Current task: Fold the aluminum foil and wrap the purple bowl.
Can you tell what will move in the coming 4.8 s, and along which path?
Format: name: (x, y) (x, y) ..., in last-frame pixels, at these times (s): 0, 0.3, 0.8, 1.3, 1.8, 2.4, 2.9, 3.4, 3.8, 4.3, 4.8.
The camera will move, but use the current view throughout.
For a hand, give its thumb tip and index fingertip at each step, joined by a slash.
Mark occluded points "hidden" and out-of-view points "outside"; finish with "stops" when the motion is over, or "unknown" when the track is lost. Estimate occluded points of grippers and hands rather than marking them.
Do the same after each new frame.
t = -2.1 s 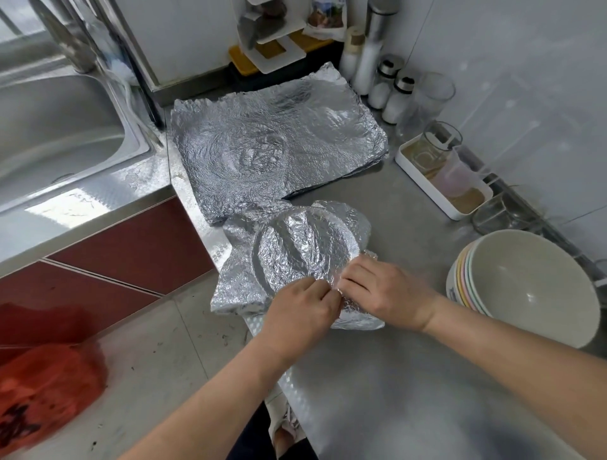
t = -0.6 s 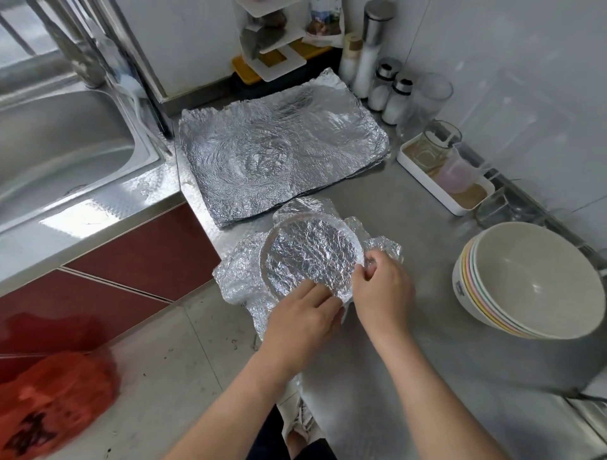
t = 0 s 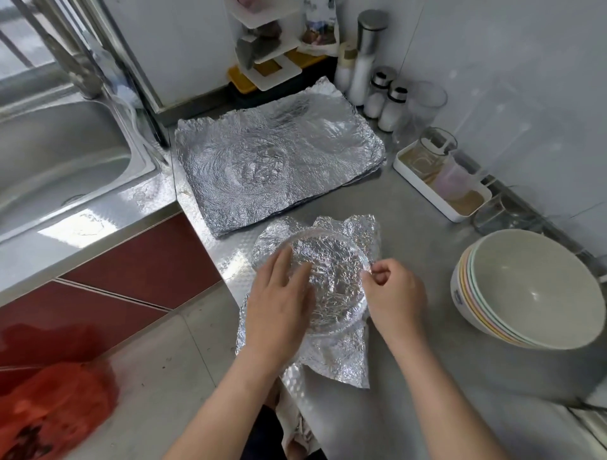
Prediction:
bowl covered in aluminum foil: (318, 282) (319, 283) (317, 281) (312, 278) (311, 270) (314, 278) (312, 281) (308, 277) (315, 275) stops
left hand: (310, 288)/(306, 269) (307, 286)/(306, 268) (294, 275)/(296, 244) (364, 301)/(360, 293) (344, 283)/(337, 270) (311, 266)/(306, 239) (312, 266)/(309, 239) (355, 317)/(340, 279) (344, 335)/(346, 279) (363, 316)/(349, 268) (350, 324)/(338, 281)
right hand: (367, 267)/(370, 269) (369, 266)/(370, 269) (375, 265)/(381, 264) (371, 252)/(370, 244) (365, 246)/(364, 239) (365, 255)/(359, 232) (353, 247)/(355, 231) (348, 241)/(350, 231) (362, 254)/(383, 238) (357, 251)/(354, 238) (361, 251)/(359, 231)

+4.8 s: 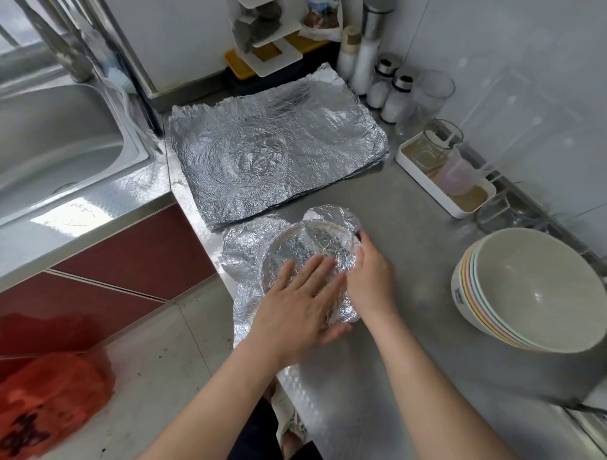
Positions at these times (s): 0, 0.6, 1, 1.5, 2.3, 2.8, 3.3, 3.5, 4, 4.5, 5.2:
bowl covered in aluminum foil: (309, 268) (316, 273) (319, 280) (312, 279) (308, 275) (309, 273) (310, 272) (310, 272) (311, 273) (310, 274) (317, 291)
left hand: (348, 322)/(337, 277) (302, 221)/(294, 215) (315, 237)/(310, 222) (342, 287)/(328, 253) (343, 316)/(340, 318) (328, 322)/(330, 328) (336, 326)/(337, 325) (345, 319)/(339, 318) (292, 267)/(286, 241) (291, 273)/(290, 248) (320, 244)/(321, 232)
right hand: (361, 247)/(359, 226) (346, 225)/(349, 226) (342, 233)/(343, 231) (376, 251)/(381, 235) (358, 276)/(370, 278) (358, 280)/(369, 265) (363, 281)/(373, 261) (361, 282)/(372, 259) (352, 244)/(351, 243) (352, 234)/(361, 221) (342, 244)/(339, 234)

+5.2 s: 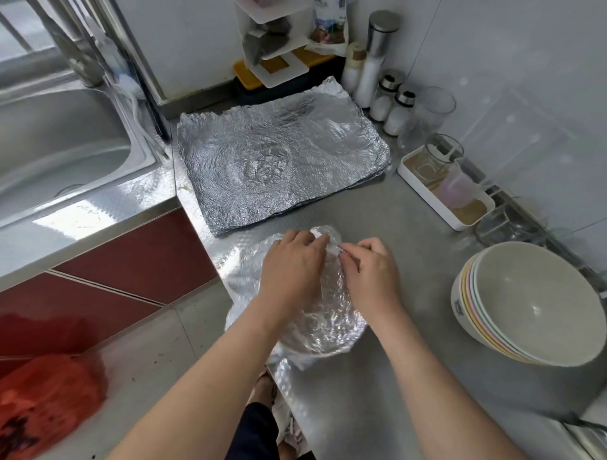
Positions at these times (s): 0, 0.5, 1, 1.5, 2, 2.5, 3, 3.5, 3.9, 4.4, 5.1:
bowl covered in aluminum foil: (318, 299) (317, 312) (319, 311) (320, 311) (320, 312) (320, 314) (317, 314) (319, 305) (318, 304) (323, 295) (321, 291)
left hand: (322, 252)/(323, 240) (306, 253)/(308, 242) (304, 254)/(302, 251) (311, 253)/(309, 252) (312, 252)/(304, 267) (310, 250)/(303, 267) (310, 257)/(299, 273) (294, 257)/(292, 232) (306, 281)/(294, 252) (317, 282)/(303, 250) (312, 282)/(300, 249)
right hand: (343, 253)/(341, 243) (328, 253)/(328, 242) (330, 254)/(331, 239) (332, 255)/(325, 249) (328, 253)/(317, 254) (333, 254)/(324, 253) (337, 259)/(327, 253) (356, 263)/(357, 244) (330, 245)/(327, 238) (355, 256)/(344, 260) (351, 245)/(349, 247)

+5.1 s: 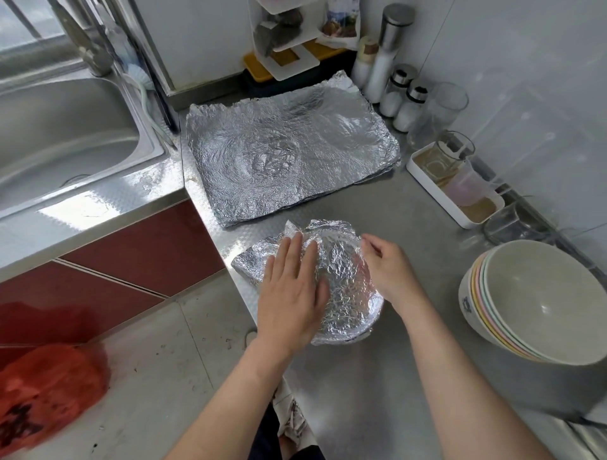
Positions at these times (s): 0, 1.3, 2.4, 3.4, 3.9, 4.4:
bowl covered in aluminum foil: (330, 285) (324, 281) (323, 282) (323, 279) (319, 278) (322, 273)
left hand: (322, 275)/(310, 243) (313, 250)/(311, 225) (303, 260)/(302, 233) (288, 241)/(282, 217) (276, 247)/(277, 235) (275, 255)/(275, 246)
right hand: (361, 240)/(358, 242) (341, 234)/(334, 230) (329, 231)/(325, 216) (357, 242)/(363, 224) (367, 249)/(363, 244) (372, 255)/(376, 240)

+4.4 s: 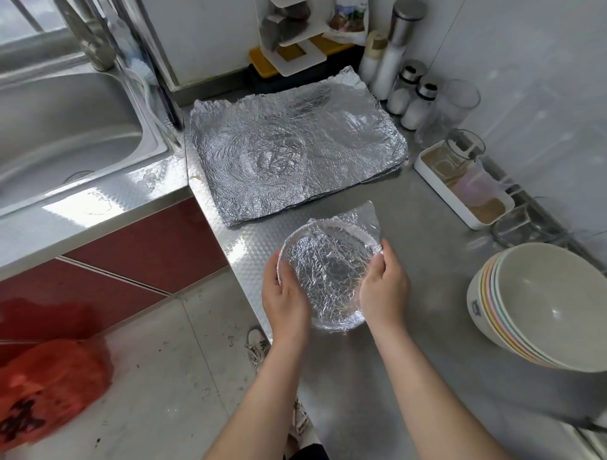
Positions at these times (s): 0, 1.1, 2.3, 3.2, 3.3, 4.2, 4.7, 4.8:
bowl covered in aluminum foil: (329, 274) (339, 270) (344, 271) (339, 285) (338, 284) stops
left hand: (282, 256)/(281, 246) (345, 211)/(345, 214) (364, 216)/(374, 216) (353, 227)/(361, 221) (347, 228)/(359, 216) (345, 227)/(336, 235) (330, 211)/(330, 203) (306, 218)/(304, 206)
right hand: (381, 256)/(384, 241) (366, 211)/(361, 234) (380, 221)/(381, 208) (363, 219)/(361, 232) (362, 221)/(358, 235) (364, 231)/(358, 225) (360, 225)/(365, 210) (352, 219)/(351, 211)

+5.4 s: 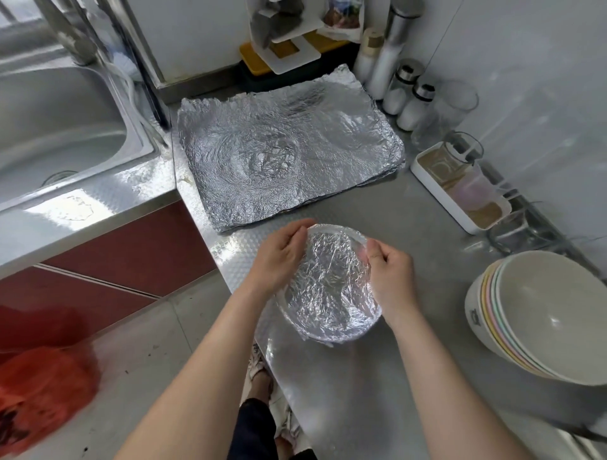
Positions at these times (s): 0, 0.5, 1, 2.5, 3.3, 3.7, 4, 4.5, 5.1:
bowl covered in aluminum foil: (330, 283) (329, 284) (330, 273) (329, 259) (332, 265) (352, 268) (353, 268) (343, 284) (331, 268)
left hand: (303, 229)/(314, 222) (292, 260)/(275, 239) (284, 256)/(266, 248) (281, 236)/(284, 230) (309, 243)/(287, 220) (316, 252)/(309, 231) (309, 253)/(300, 242) (296, 245)/(288, 252) (272, 231)/(281, 225)
right hand: (370, 240)/(357, 246) (372, 240)/(358, 242) (388, 250)/(374, 249) (376, 227)/(369, 241) (377, 237)/(371, 233) (401, 244)/(391, 248) (406, 243)/(396, 241) (369, 218)/(366, 202) (349, 210)/(346, 221)

